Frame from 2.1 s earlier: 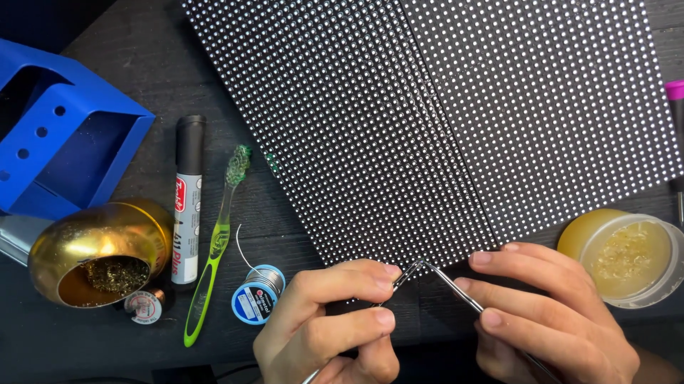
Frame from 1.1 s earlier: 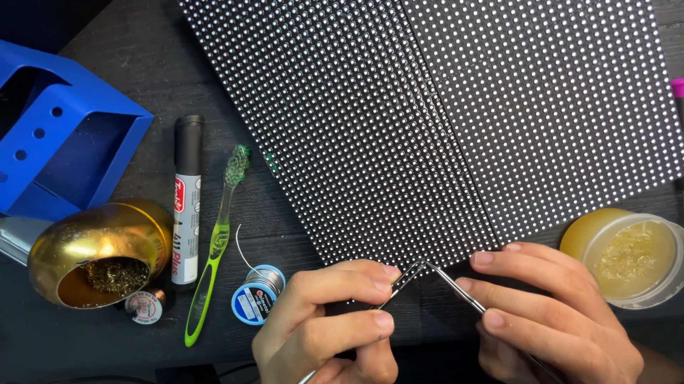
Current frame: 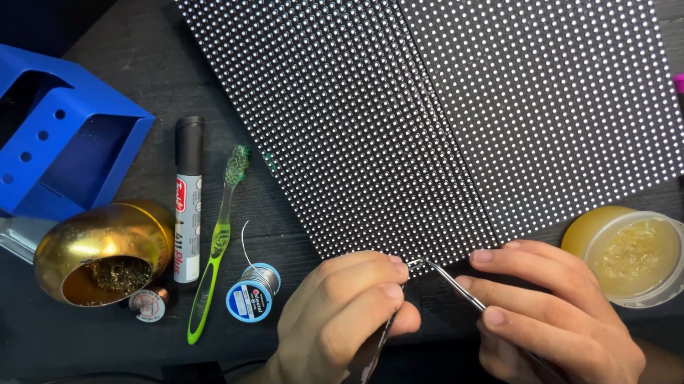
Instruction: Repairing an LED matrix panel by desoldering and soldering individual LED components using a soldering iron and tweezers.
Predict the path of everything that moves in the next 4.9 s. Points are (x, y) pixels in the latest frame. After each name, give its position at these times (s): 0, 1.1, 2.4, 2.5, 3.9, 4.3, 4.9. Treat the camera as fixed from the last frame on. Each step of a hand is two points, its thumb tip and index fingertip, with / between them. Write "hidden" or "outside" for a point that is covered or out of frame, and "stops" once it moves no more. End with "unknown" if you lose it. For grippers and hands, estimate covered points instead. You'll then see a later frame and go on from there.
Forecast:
dark worn metal tweezers: (379, 333) (385, 336) (383, 337) (383, 338) (377, 383) outside hidden
silver curved tweezers: (481, 308) (481, 308) (481, 309) (483, 310) (538, 336) (618, 283) outside
left hand: (411, 311)/(393, 296) (414, 307)/(401, 296) (414, 307)/(401, 295) (414, 307)/(401, 295) (420, 359)/(400, 334) outside outside
right hand: (489, 340)/(490, 317) (488, 338)/(492, 318) (489, 337)/(489, 317) (489, 337)/(490, 316) outside/(586, 372) unknown

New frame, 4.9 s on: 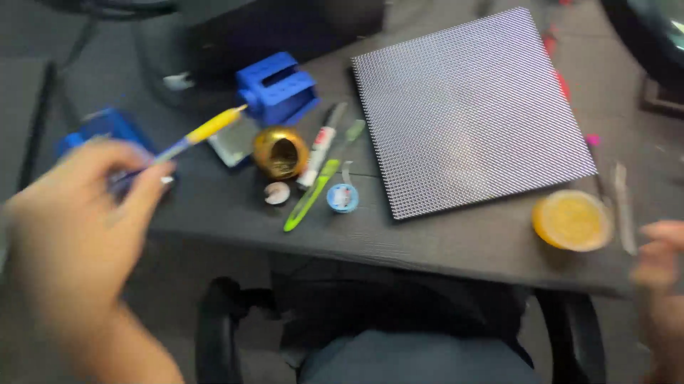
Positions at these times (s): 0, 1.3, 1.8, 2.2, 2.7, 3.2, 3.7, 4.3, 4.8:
dark worn metal tweezers: hidden (412, 220) (392, 201) (409, 205) (415, 208) (417, 207) (415, 211) (422, 138) (423, 134)
silver curved tweezers: (623, 208) (623, 208) (623, 208) (623, 208) (623, 208) (623, 208) (623, 208) (623, 208) (628, 233)
yellow and blue soldering iron: (208, 128) (522, 218) (498, 216) (495, 219) (490, 227) (489, 232) (490, 233) (549, 249) outside
left hand: (165, 170)/(150, 168) (448, 162)/(452, 145) (432, 147)/(436, 133) (438, 144)/(440, 141) (441, 143)/(443, 144) (440, 139)/(444, 144) (441, 145)/(442, 147) (458, 131)/(452, 109) (655, 200)/(640, 211)
right hand: (659, 245)/(646, 236) (531, 211)/(539, 202) (501, 214)/(501, 197) (497, 224)/(497, 201) (498, 228)/(495, 214) (495, 232)/(493, 223) (496, 233)/(495, 225) (617, 256)/(583, 245) outside

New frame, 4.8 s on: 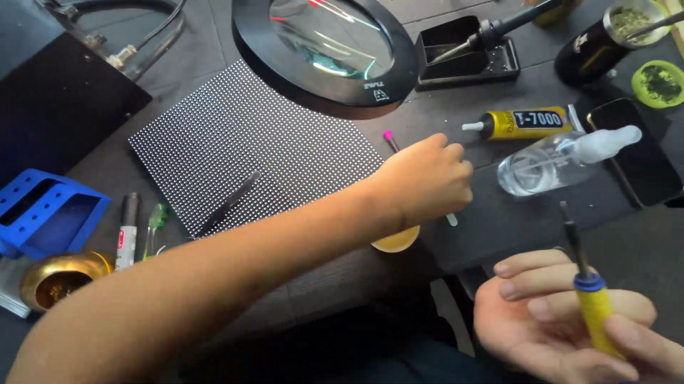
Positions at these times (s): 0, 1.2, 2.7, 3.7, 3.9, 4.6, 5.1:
silver curved tweezers: (450, 215) hidden (194, 261) (194, 256) (192, 254) stops
yellow and blue soldering iron: (595, 309) (482, 311) (348, 267) (299, 252) (299, 255) (301, 262) (306, 266)
left hand: (448, 186)/(443, 199) (213, 223)/(225, 206) (214, 237)/(206, 232) (214, 236)/(208, 231) (211, 236)/(209, 233) (206, 236)/(207, 231) (209, 238)/(203, 233)
right hand: (619, 374)/(575, 305) (448, 314)/(461, 319) (340, 289)/(346, 280) (300, 257)/(305, 262) (299, 266)/(304, 265) (306, 288)/(298, 268) (314, 293)/(301, 271)

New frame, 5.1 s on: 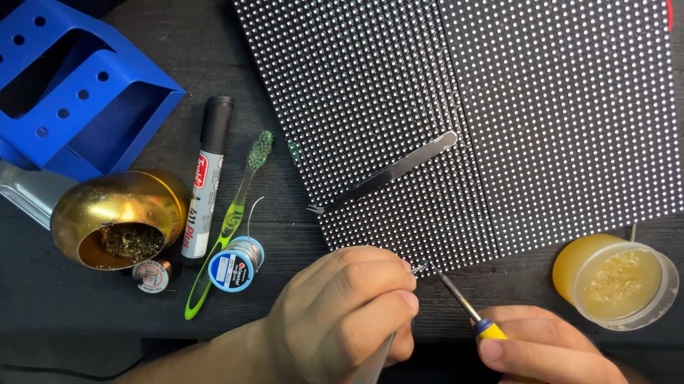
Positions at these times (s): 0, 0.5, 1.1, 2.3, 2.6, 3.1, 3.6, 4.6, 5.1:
left hand: (404, 305)/(403, 302) (402, 293)/(408, 298) (403, 296)/(412, 300) (398, 291)/(413, 302) (401, 300)/(412, 301) (401, 300)/(413, 303) (402, 304)/(413, 304) (406, 317)/(416, 305) (406, 308)/(411, 301)
right hand: outside/(488, 346) outside/(487, 343) outside/(485, 340) outside/(479, 341) stops

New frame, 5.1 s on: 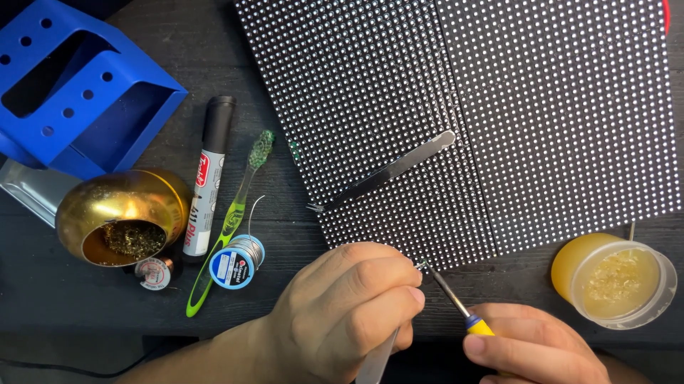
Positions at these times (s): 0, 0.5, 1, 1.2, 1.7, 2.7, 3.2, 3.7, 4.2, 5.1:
left hand: (404, 302)/(410, 296) (405, 308)/(412, 298) (407, 306)/(413, 299) (407, 311)/(415, 299) (415, 321)/(418, 300) (414, 320)/(422, 302) (414, 319)/(422, 302) (414, 313)/(420, 301) (411, 317)/(421, 304) (415, 319)/(422, 303)
right hand: (486, 380)/(477, 339) (484, 380)/(477, 337) (483, 380)/(475, 338) (482, 380)/(475, 337) (480, 381)/(477, 338) outside/(479, 340) outside/(479, 359) outside/(479, 343) outside/(478, 353) outside/(483, 376)

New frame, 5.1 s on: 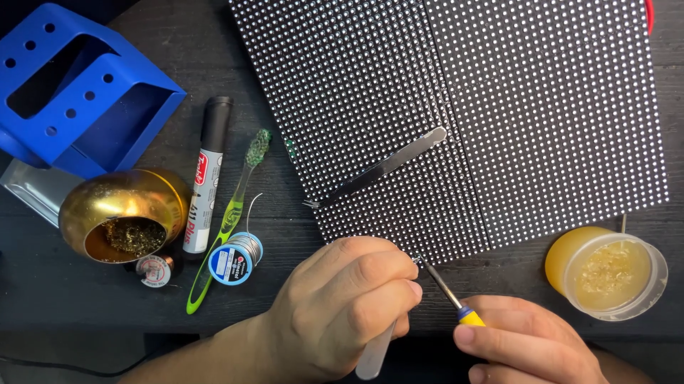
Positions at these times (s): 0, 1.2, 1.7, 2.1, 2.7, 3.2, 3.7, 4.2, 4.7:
silver curved tweezers: (379, 341) (379, 342) (380, 342) (380, 342) (382, 343) (383, 343) (382, 343) (378, 338) (373, 328)
yellow and blue soldering iron: (471, 320) (474, 323) (471, 321) (471, 320) (471, 321) (472, 321) (483, 325) (489, 323) (491, 323)
right hand: (478, 378)/(478, 366) (480, 382)/(478, 355) (478, 378)/(480, 366) (477, 378)/(478, 368) (477, 378)/(478, 370) (479, 379)/(480, 369) outside/(489, 360) outside/(493, 351) outside/(493, 354)

